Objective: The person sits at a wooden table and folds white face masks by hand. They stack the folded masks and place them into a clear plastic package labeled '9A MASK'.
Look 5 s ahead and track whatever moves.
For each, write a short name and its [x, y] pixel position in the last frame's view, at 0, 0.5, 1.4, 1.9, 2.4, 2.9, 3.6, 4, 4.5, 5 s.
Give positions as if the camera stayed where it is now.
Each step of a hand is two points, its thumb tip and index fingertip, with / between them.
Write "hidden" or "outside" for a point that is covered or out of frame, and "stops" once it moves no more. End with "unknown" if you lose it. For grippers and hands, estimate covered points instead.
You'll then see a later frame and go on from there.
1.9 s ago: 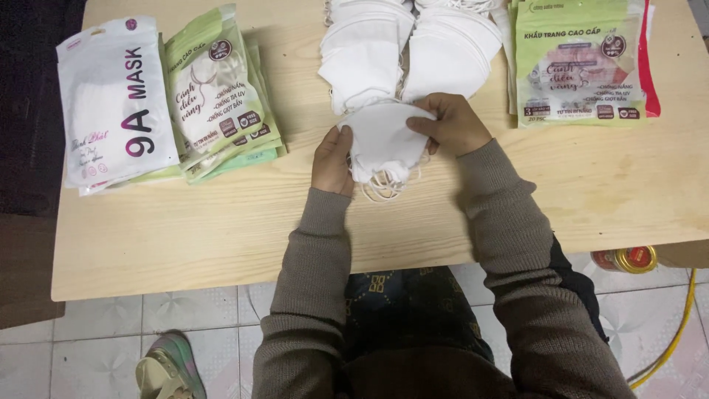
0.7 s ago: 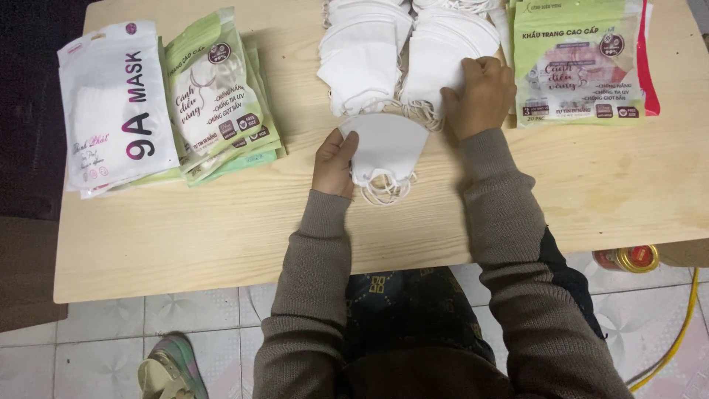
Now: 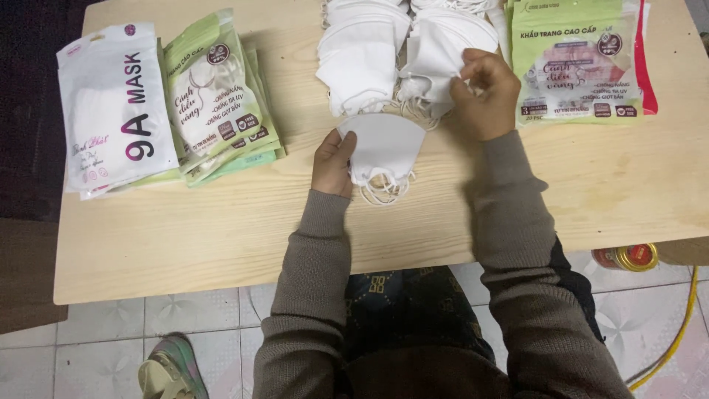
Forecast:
white face mask: [435, 64] [389, 135] hidden hidden hidden hidden hidden hidden hidden hidden
white face mask: [358, 73] [358, 73] [358, 73] [353, 70] [404, 46] [391, 135] hidden hidden hidden hidden
white face mask: hidden [440, 64] [440, 64] [440, 64] [440, 64] [440, 64] [438, 69] [436, 82] [394, 129] hidden
left hand: [352, 135]/[356, 123] [349, 131]/[351, 120] [361, 133]/[358, 120] [365, 137]/[363, 122] [362, 133]/[364, 119] [359, 125]/[359, 114] [368, 140]/[341, 102] [367, 142]/[374, 130] [344, 120]/[360, 122] [359, 131]/[364, 143]
right hand: [455, 83]/[462, 82] [406, 142]/[402, 121] [404, 124]/[399, 110] [375, 75]/[369, 45] [413, 65]/[429, 43] [397, 138]/[403, 120] [446, 92]/[469, 57] [452, 90]/[460, 90] [411, 121]/[415, 110] [451, 88]/[463, 74]

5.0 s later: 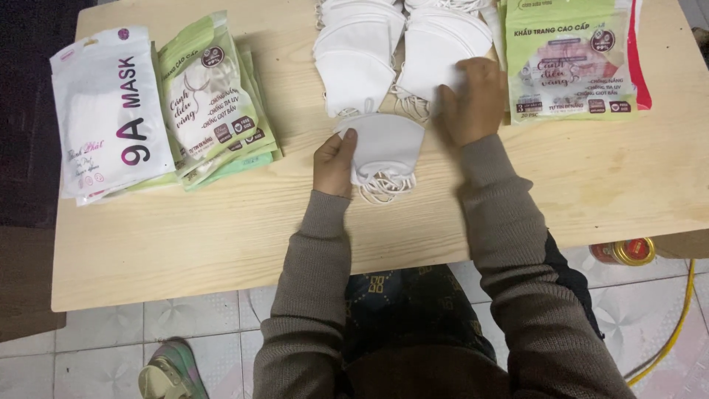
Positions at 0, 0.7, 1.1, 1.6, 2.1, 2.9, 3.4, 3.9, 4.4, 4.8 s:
white face mask: [430, 67] [442, 62] [388, 138] [384, 140] hidden hidden hidden hidden hidden hidden
white face mask: hidden hidden [436, 65] [436, 65] [433, 66] [409, 109] [390, 137] hidden hidden hidden
left hand: [353, 132]/[358, 143] [349, 131]/[358, 139] [344, 127]/[355, 125] [351, 134]/[358, 127] [356, 133]/[367, 131] [346, 129]/[356, 120] [349, 133]/[357, 122] [356, 132]/[366, 120] stops
right hand: [444, 87]/[455, 72] [448, 79]/[455, 67] [406, 133]/[403, 126] [396, 143]/[392, 134] [441, 84]/[467, 54] [429, 101]/[430, 99] [402, 125]/[405, 125] [447, 83]/[476, 49] [462, 73]/[472, 65] [448, 80]/[470, 62]

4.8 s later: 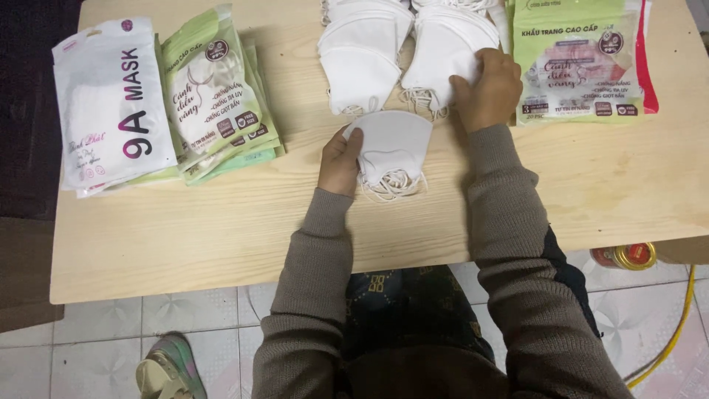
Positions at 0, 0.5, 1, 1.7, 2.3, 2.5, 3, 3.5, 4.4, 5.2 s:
white face mask: [441, 61] [446, 74] [395, 134] hidden hidden hidden hidden hidden hidden hidden
white face mask: hidden hidden [443, 62] [440, 60] [435, 68] [440, 65] [405, 122] [394, 139] hidden hidden
white face mask: hidden hidden hidden hidden hidden hidden hidden [445, 56] [434, 84] [397, 143]
left hand: [359, 131]/[368, 119] [355, 130]/[365, 121] [347, 134]/[354, 127] [357, 130]/[365, 126] [358, 130]/[367, 124] [358, 131]/[367, 122] [355, 129]/[362, 133] [354, 128]/[365, 130] [361, 131]/[369, 121] [370, 135]/[375, 125]
right hand: [453, 78]/[476, 61] [468, 71]/[481, 61] [416, 122]/[408, 107] [455, 79]/[476, 50] [472, 71]/[473, 69] [481, 64]/[480, 65] [434, 97]/[438, 87] [417, 117]/[419, 104] [456, 79]/[461, 77] [416, 92]/[421, 89]

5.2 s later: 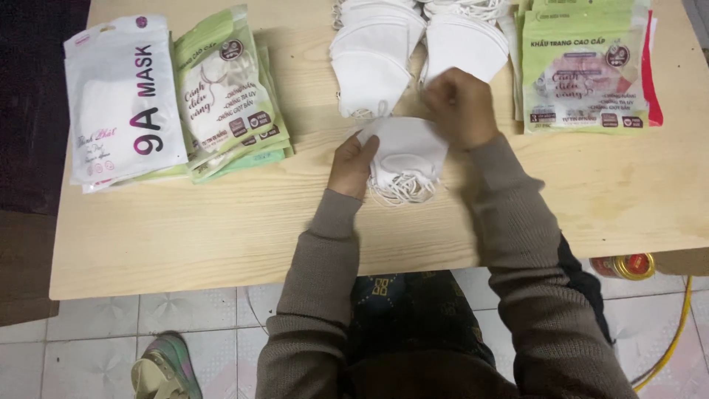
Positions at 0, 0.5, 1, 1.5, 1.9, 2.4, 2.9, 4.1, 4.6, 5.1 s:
white face mask: [370, 82] [367, 79] [454, 78] [468, 71] [409, 136] [401, 140] hidden hidden hidden hidden
white face mask: hidden hidden hidden hidden [455, 71] [455, 71] [450, 78] [428, 112] [403, 134] [428, 121]
left hand: [377, 138]/[382, 128] [379, 139]/[385, 132] [377, 139]/[383, 130] [372, 138]/[375, 128] [365, 131]/[370, 125] [371, 133]/[373, 123] [376, 140]/[358, 112] [373, 138]/[381, 129] [359, 129]/[372, 128] [371, 134]/[367, 153]
right hand: [424, 97]/[429, 94] [388, 80]/[393, 71] [486, 72]/[493, 50] [503, 62]/[509, 61] [432, 115]/[442, 103] [439, 104]/[442, 98] [458, 102]/[491, 59] [463, 96]/[472, 85] [431, 119]/[430, 106] [457, 101]/[457, 93]

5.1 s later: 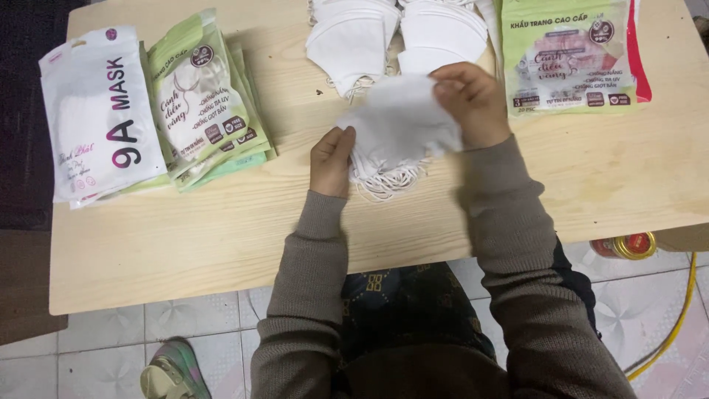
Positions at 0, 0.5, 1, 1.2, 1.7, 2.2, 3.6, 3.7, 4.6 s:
stack of white face masks: [384, 161] [387, 152] [386, 162] [386, 162] [383, 160] [374, 140] [364, 132] [365, 132] [374, 140]
white face mask: [408, 113] [386, 134] [378, 115] [362, 125] hidden hidden hidden hidden hidden
white face mask: [434, 62] [434, 62] [430, 76] [437, 66] [384, 114] [369, 124] hidden hidden hidden
white face mask: hidden hidden hidden hidden hidden hidden [425, 72] [424, 81] [374, 134]
left hand: [352, 130]/[349, 150] [356, 131]/[344, 157] [345, 133]/[349, 136] [324, 129]/[328, 113] [331, 127]/[337, 135] [335, 126]/[334, 111] [335, 128]/[337, 115] [337, 128]/[339, 114] [349, 130]/[350, 115]
right hand: [436, 91]/[435, 82] [414, 98]/[413, 96] [448, 88]/[466, 62] [468, 64]/[468, 65] [412, 95]/[416, 96] [400, 102]/[403, 98] [439, 79]/[456, 46] [448, 73]/[454, 59] [388, 112]/[392, 104]

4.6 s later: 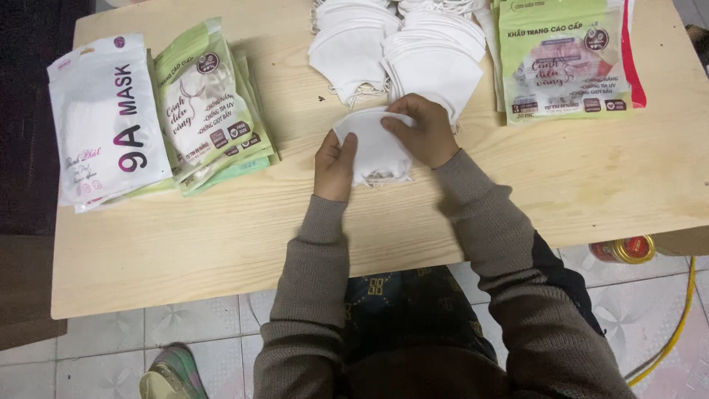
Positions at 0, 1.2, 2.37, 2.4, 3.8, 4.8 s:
white face mask: [439, 75] [406, 110] hidden hidden hidden hidden
white face mask: hidden hidden [408, 106] [414, 102] [370, 136] hidden
white face mask: hidden hidden hidden hidden [423, 79] [378, 136]
right hand: [388, 116]/[392, 108] [427, 93]/[437, 80] [438, 83]/[441, 77] [433, 89]/[436, 80] [451, 82]/[463, 66] [397, 121]/[401, 106]

